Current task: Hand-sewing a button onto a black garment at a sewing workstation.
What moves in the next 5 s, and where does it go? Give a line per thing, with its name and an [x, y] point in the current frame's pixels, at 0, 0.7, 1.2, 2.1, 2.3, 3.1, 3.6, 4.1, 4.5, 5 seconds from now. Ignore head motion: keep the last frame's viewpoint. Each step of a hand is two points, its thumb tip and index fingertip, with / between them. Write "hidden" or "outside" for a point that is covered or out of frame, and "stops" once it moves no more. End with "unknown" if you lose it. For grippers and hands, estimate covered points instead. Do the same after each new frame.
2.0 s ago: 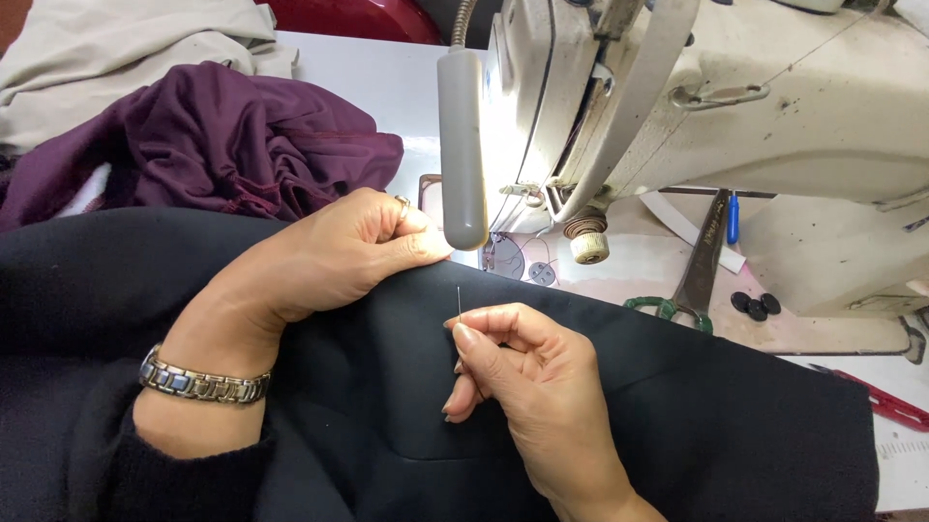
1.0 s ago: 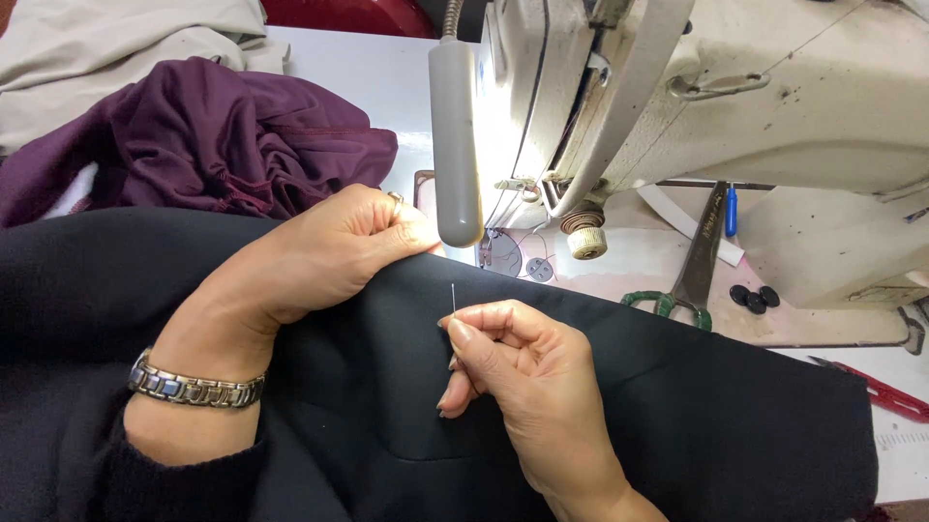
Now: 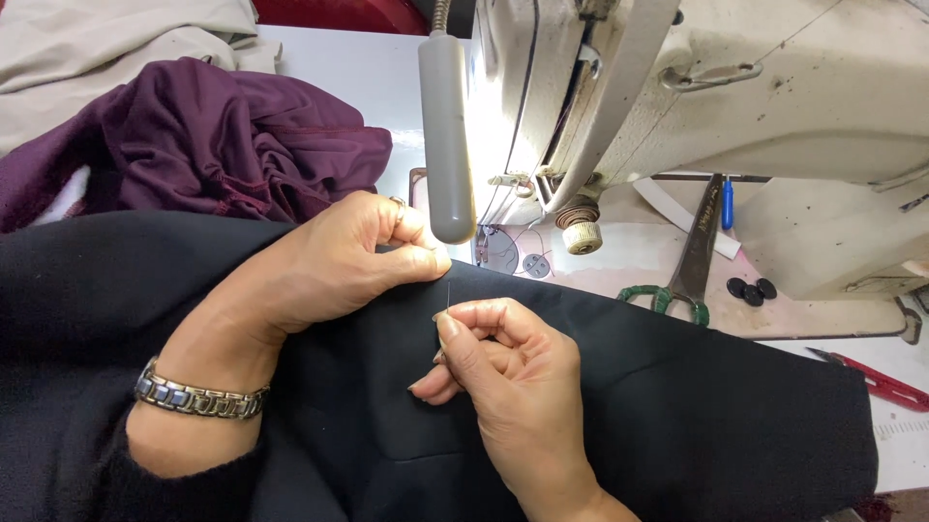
black garment: [404, 387] [402, 390] [402, 391] [380, 387] [380, 387] [380, 387] [380, 387] [408, 383] stops
left hand: [449, 265]/[385, 278] [446, 273]/[411, 300] [446, 277]/[395, 296] [351, 160]/[402, 208] [321, 155]/[380, 187] [269, 198]/[349, 184] [414, 221]/[402, 240] [439, 263]/[400, 268] [440, 264]/[402, 277] [446, 270]/[416, 292]
right hand: [445, 322]/[440, 326] [447, 315]/[443, 323] [443, 321]/[441, 324] [451, 311]/[448, 312] stops

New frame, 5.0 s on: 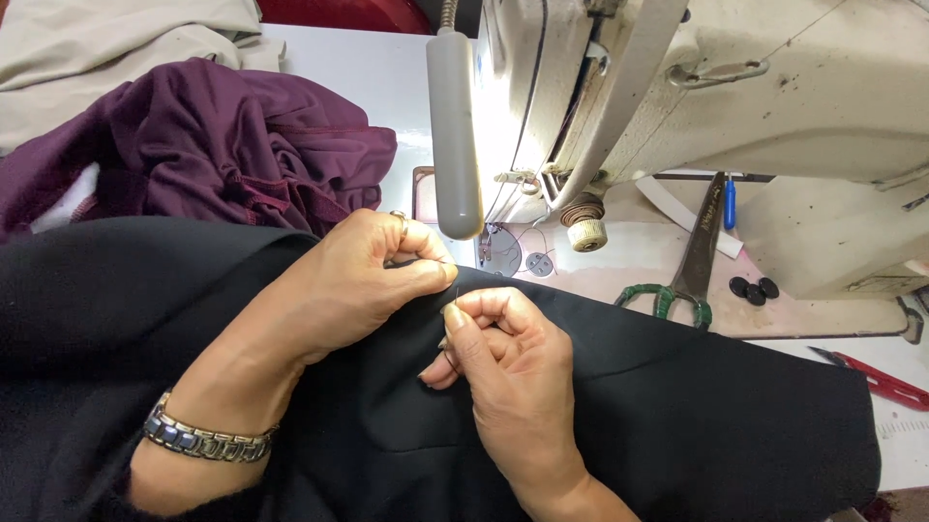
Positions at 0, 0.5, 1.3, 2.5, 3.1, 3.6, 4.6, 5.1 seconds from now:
black garment: [406, 391] [406, 393] [407, 397] [405, 401] [407, 407] [422, 434] [411, 429] [422, 428]
hand-sewing needle with black thread: [456, 294] [454, 294] [459, 300] [454, 298] [464, 305] [488, 328] stops
left hand: [443, 276]/[412, 298] [446, 270]/[414, 298] [451, 281]/[416, 298] [445, 281]/[415, 297] [461, 286]/[425, 306] [486, 293]/[434, 315] [478, 295]/[428, 312] [487, 302]/[444, 326]
right hand: [452, 312]/[449, 317] [443, 318]/[445, 319] [453, 315]/[452, 322] [449, 314]/[451, 316] [461, 323]/[465, 342] [489, 356]/[493, 373] [475, 357]/[476, 386] [524, 326]/[520, 330]

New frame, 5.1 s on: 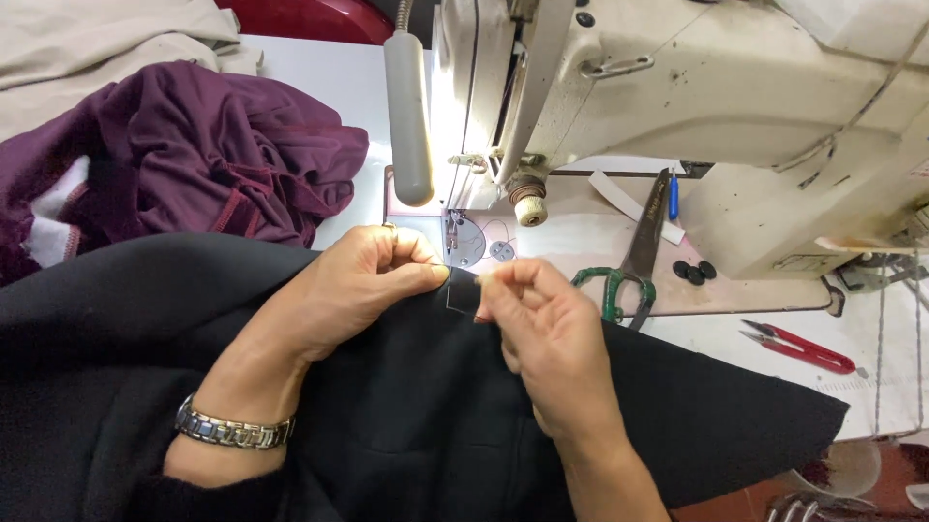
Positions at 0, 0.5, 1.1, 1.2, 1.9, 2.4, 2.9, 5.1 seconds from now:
black garment: [395, 394] [401, 421] [405, 426] [406, 426] [412, 426] stops
hand-sewing needle with black thread: [449, 291] [453, 292] [494, 272] [543, 279] [500, 279] [518, 272] [476, 297] hidden
left hand: [450, 271]/[411, 291] [450, 298]/[419, 307] [460, 302]/[441, 314] [459, 307]/[440, 319] [465, 310]/[444, 325] [473, 308]/[450, 323] [470, 311]/[448, 328] [467, 292]/[417, 317]
right hand: [481, 287]/[478, 293] [461, 278]/[463, 283] [504, 272]/[499, 278] [552, 259]/[547, 262] [502, 285]/[505, 280] [519, 273]/[513, 275] [477, 300]/[480, 289] [831, 395]/[806, 380]

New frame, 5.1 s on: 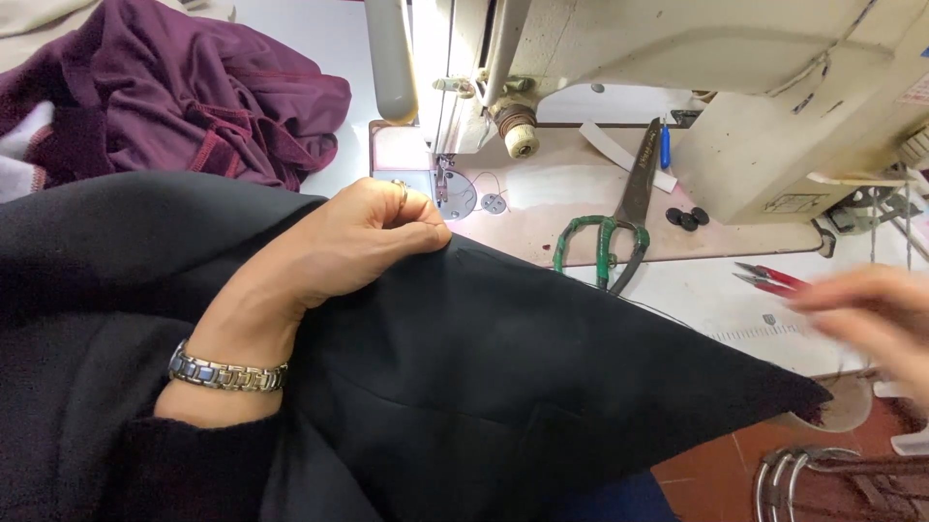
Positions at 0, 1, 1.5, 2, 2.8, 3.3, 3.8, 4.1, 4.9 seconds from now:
left hand: [453, 228]/[404, 252] [446, 226]/[404, 253] [440, 234]/[425, 260] [454, 242]/[423, 264] [447, 267]/[431, 271] [449, 242]/[420, 268] [449, 244]/[422, 269] [450, 243]/[424, 270] [451, 238]/[415, 268]
right hand: [816, 317]/[792, 305] [849, 280]/[833, 295] unknown

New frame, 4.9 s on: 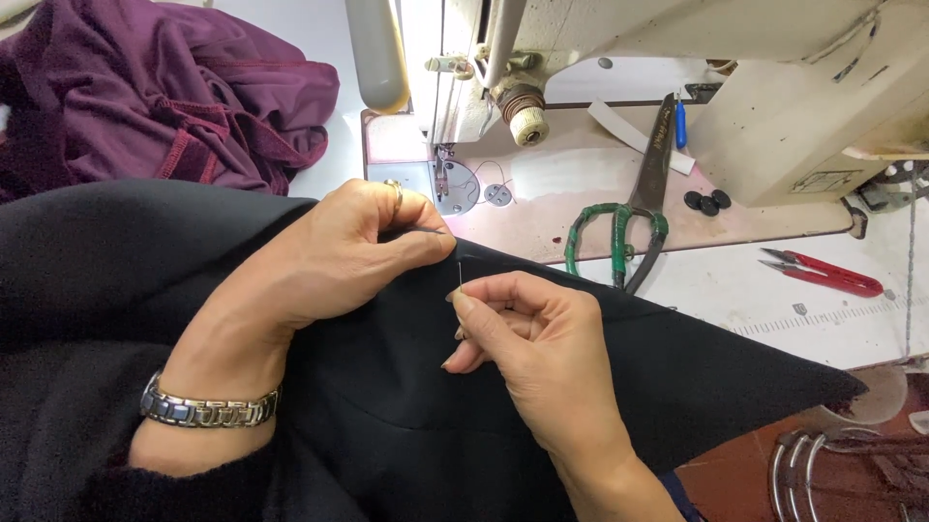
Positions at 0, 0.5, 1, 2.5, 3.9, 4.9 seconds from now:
left hand: [455, 235]/[417, 270] [454, 237]/[419, 272] [454, 241]/[424, 273] [450, 268]/[428, 277] [450, 246]/[436, 270] [443, 241]/[415, 264]

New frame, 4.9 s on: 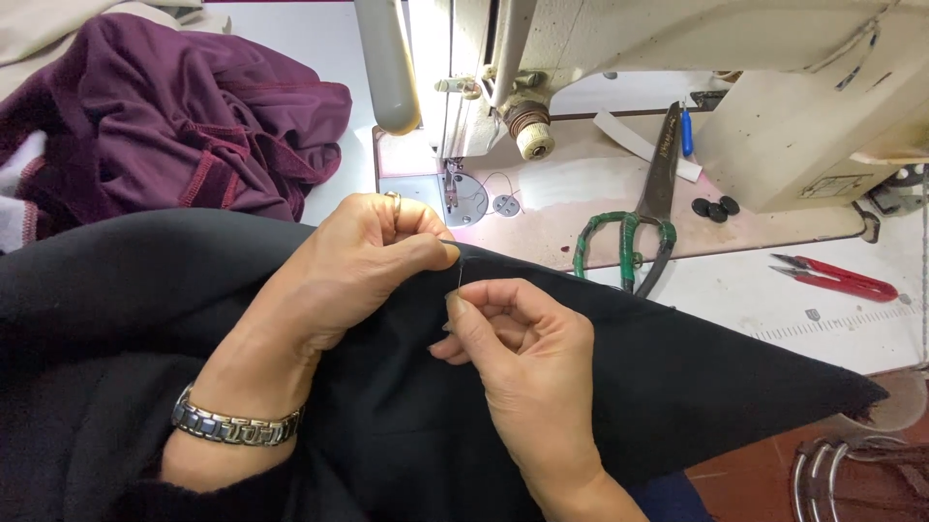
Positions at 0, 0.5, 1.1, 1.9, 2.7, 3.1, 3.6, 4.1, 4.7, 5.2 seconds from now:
hand-sewing needle with black thread: [460, 274] [463, 270] [462, 272] [460, 276] [457, 277] [457, 277] [456, 276] [455, 278] [457, 279] [470, 245]
right hand: [451, 301]/[450, 305] [455, 287]/[453, 295] [454, 293]/[450, 298] [449, 297]/[447, 303] [498, 288]/[464, 303] [461, 319]/[477, 332] [455, 317]/[453, 315] [454, 312]/[459, 309] [456, 305]/[466, 297] [474, 286]/[489, 280]

